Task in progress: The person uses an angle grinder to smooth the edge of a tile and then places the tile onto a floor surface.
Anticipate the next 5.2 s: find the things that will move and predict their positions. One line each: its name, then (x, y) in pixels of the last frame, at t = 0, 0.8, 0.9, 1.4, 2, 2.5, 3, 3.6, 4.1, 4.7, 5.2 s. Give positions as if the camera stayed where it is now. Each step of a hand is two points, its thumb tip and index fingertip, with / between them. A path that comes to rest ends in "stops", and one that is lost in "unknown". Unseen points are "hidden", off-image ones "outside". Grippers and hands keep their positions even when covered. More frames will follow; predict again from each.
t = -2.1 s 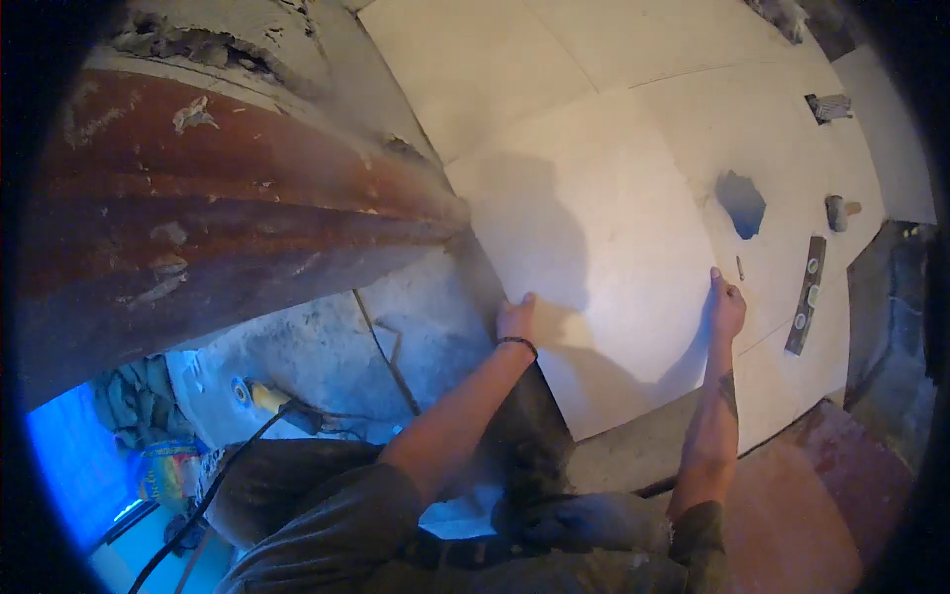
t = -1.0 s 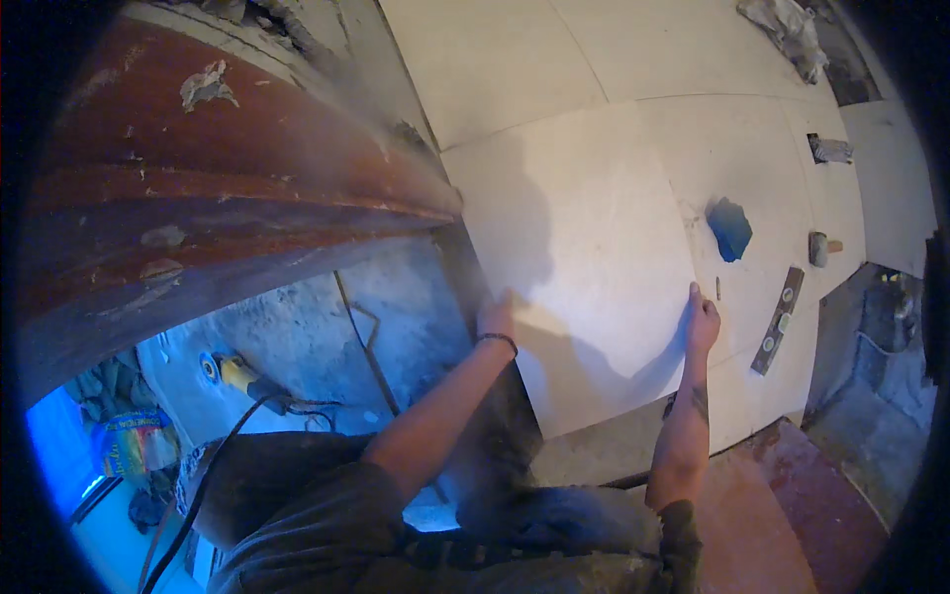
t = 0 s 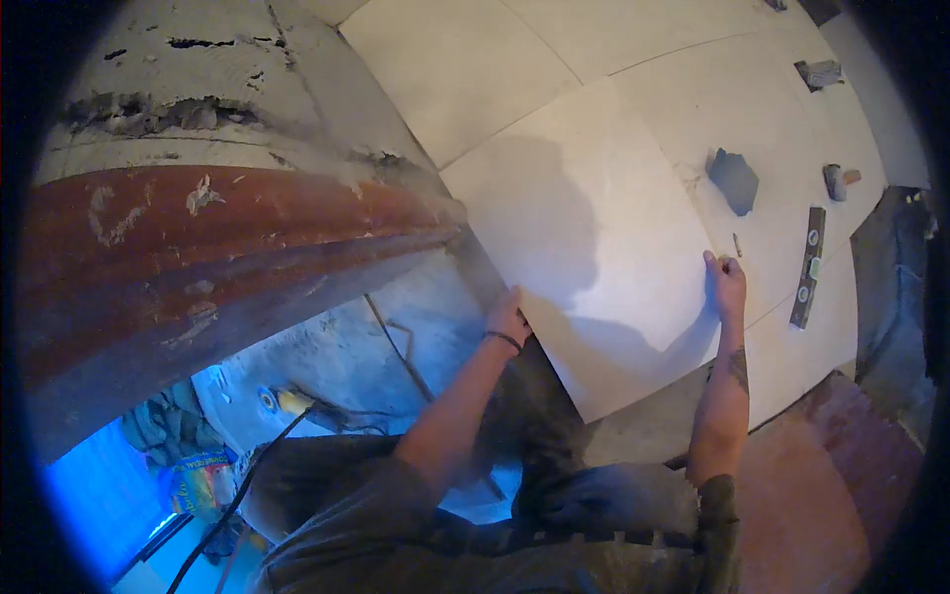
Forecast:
large cream square tile: (589, 241) (591, 242) (594, 242) (591, 222) (611, 250) (623, 258) (646, 262) (666, 266) (645, 284) (678, 308) (699, 329)
left hand: (515, 283)/(527, 284) (519, 287)/(525, 281) (520, 288)/(527, 283) (524, 278)/(527, 274) (535, 304)/(535, 295) (548, 280)/(552, 281) (566, 280)/(569, 282) (590, 290)/(596, 292) (554, 294)/(561, 294) (589, 309)/(598, 313) (604, 329)/(609, 331)
right hand: (708, 251)/(715, 268) (707, 249)/(714, 267) (708, 251)/(716, 269) (711, 235)/(716, 252) (723, 266)/(724, 275) (726, 260)/(726, 255) (740, 285)/(740, 281) (742, 334)/(759, 327) (729, 375)/(739, 375) (745, 380)/(747, 372) (750, 385)/(753, 380)

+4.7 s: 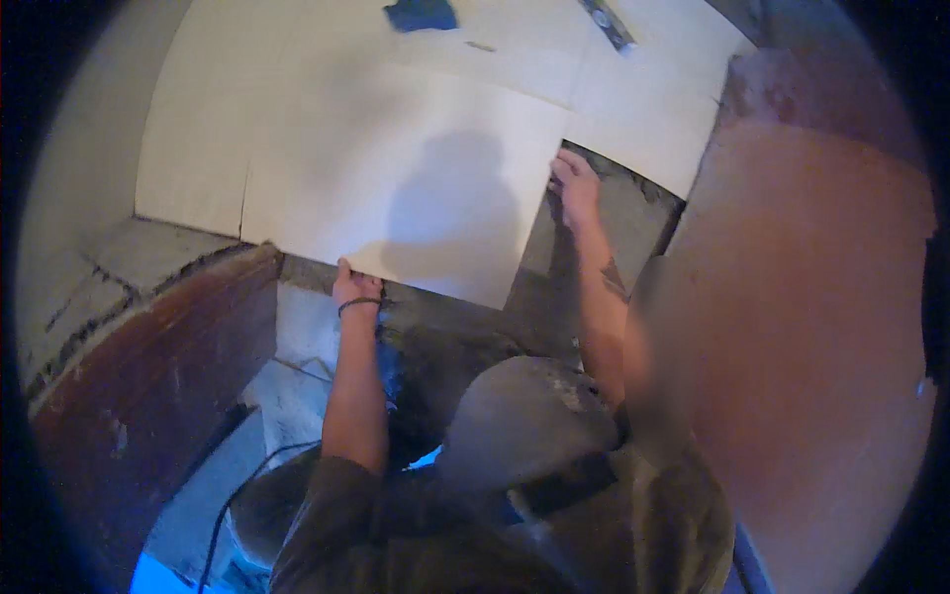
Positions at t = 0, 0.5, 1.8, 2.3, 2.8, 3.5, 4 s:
large cream square tile: (393, 175) (432, 169) (350, 206) (348, 208) (325, 195) (424, 151) (407, 164)
left hand: (340, 252)/(355, 246) (357, 256)/(373, 251) (325, 286)/(331, 278) (330, 288)/(331, 279) (316, 273)/(313, 262) (368, 243)/(377, 243) (356, 245)/(365, 244)
right hand: (557, 156)/(558, 147) (578, 154)/(579, 146) (516, 174)/(520, 168) (495, 180)/(506, 176) (480, 139)/(481, 137) (573, 137)/(569, 140) (556, 133)/(558, 131)

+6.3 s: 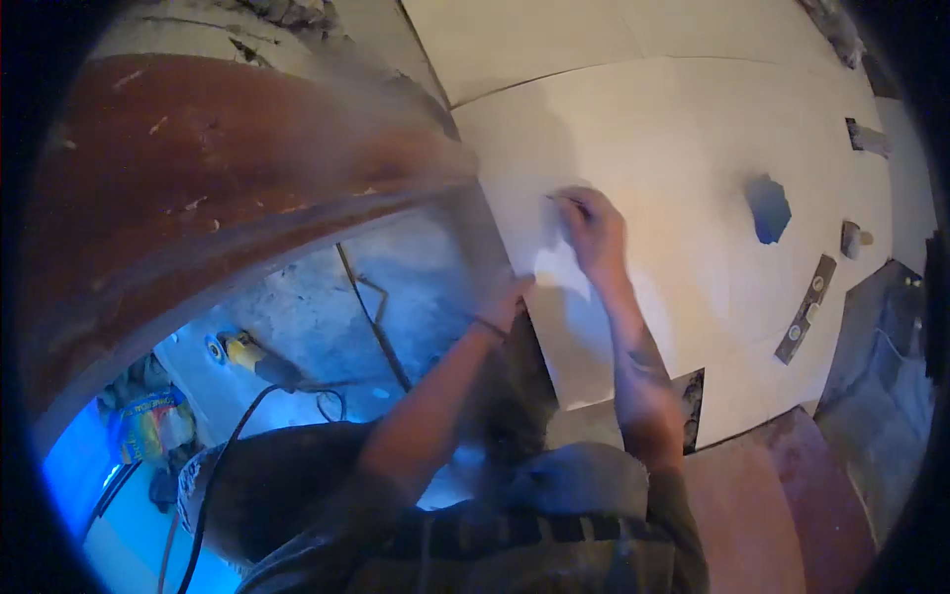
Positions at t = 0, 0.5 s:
large cream square tile: (582, 230) (561, 226)
short pencil: (561, 199) (461, 175)
right hand: (565, 199)/(567, 189) (468, 176)/(478, 175)

